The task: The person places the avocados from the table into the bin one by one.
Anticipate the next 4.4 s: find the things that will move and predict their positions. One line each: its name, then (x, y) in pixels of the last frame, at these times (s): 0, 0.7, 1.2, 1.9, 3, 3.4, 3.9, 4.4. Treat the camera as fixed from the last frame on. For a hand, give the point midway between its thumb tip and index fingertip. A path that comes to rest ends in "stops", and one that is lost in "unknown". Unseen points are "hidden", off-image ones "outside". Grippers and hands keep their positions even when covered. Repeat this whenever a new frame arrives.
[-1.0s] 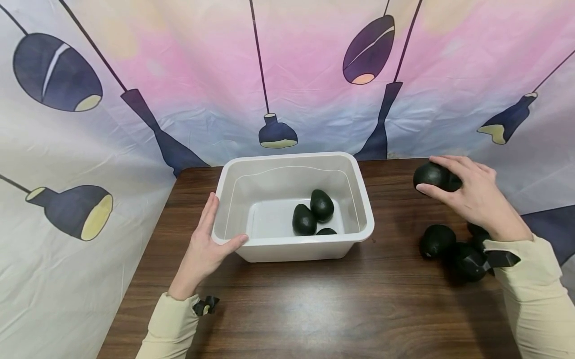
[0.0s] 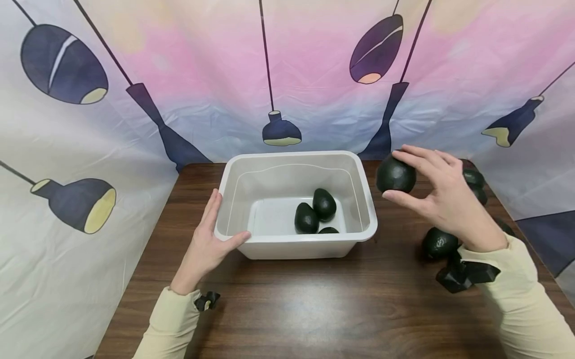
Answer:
dark green avocado: (396, 176) (358, 186) (350, 187) (335, 227) stops
dark green avocado: (505, 228) (505, 228) (505, 228) (505, 228) (505, 228) (505, 228) (505, 228) (489, 227)
right hand: (385, 177) (348, 188) (338, 189) (350, 182) (441, 165) (487, 182) (486, 204) (478, 213)

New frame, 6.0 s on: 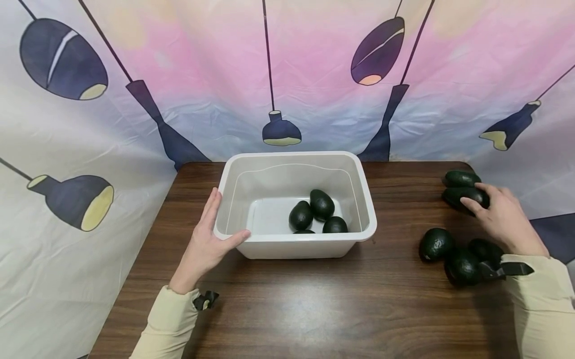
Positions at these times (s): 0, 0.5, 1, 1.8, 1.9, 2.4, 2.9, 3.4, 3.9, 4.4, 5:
dark green avocado: (474, 199) (453, 181) (409, 171) (343, 184) (339, 186) (329, 185) (312, 216) stops
right hand: (466, 188) (440, 169) (392, 165) (328, 184) (323, 185) (312, 186) (315, 185) (340, 180) (411, 158) (461, 169) (456, 183)

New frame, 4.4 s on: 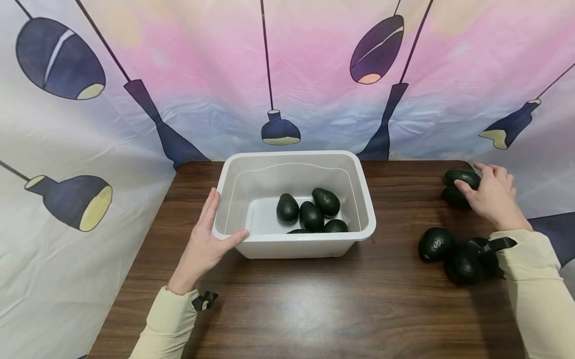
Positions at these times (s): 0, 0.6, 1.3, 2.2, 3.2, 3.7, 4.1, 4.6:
dark green avocado: (456, 196) (456, 196) (457, 196) (461, 194) (445, 166) (429, 155) (401, 153) (372, 169)
right hand: (461, 168) (456, 183) (456, 194) (458, 188) (440, 160) (421, 153) (393, 153) (364, 169)

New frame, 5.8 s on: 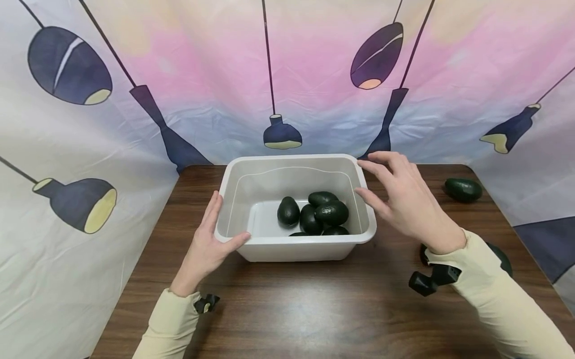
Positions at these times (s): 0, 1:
right hand: (352, 176) (459, 146)

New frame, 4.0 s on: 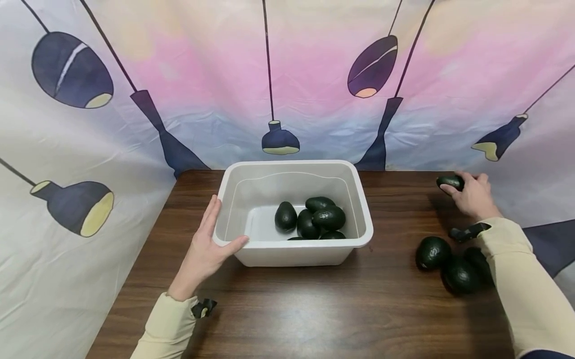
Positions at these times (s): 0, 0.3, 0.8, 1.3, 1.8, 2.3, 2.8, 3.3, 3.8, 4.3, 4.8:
dark green avocado: (452, 183) (446, 173) (423, 159) (397, 162) (370, 172) (349, 186) (317, 232) stops
right hand: (445, 175) (439, 165) (413, 155) (387, 161) (359, 174) (336, 190) (334, 192) (349, 185) (396, 186) (421, 216) (417, 232)

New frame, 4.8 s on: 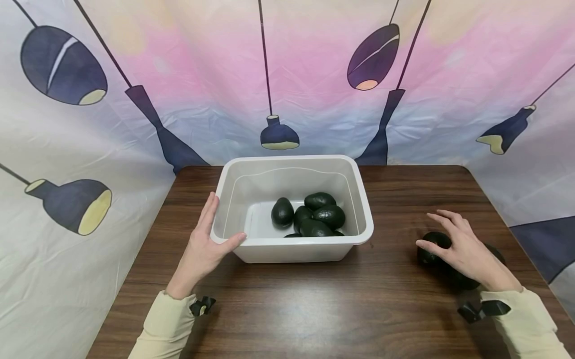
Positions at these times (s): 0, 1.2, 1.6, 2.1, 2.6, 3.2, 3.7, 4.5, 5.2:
dark green avocado: (434, 248) (434, 248) (434, 249) (433, 249) (435, 238) (438, 211) (427, 192) (384, 183) (354, 189)
right hand: (419, 229) (415, 237) (416, 244) (415, 244) (419, 232) (420, 209) (409, 194) (368, 187) (337, 194)

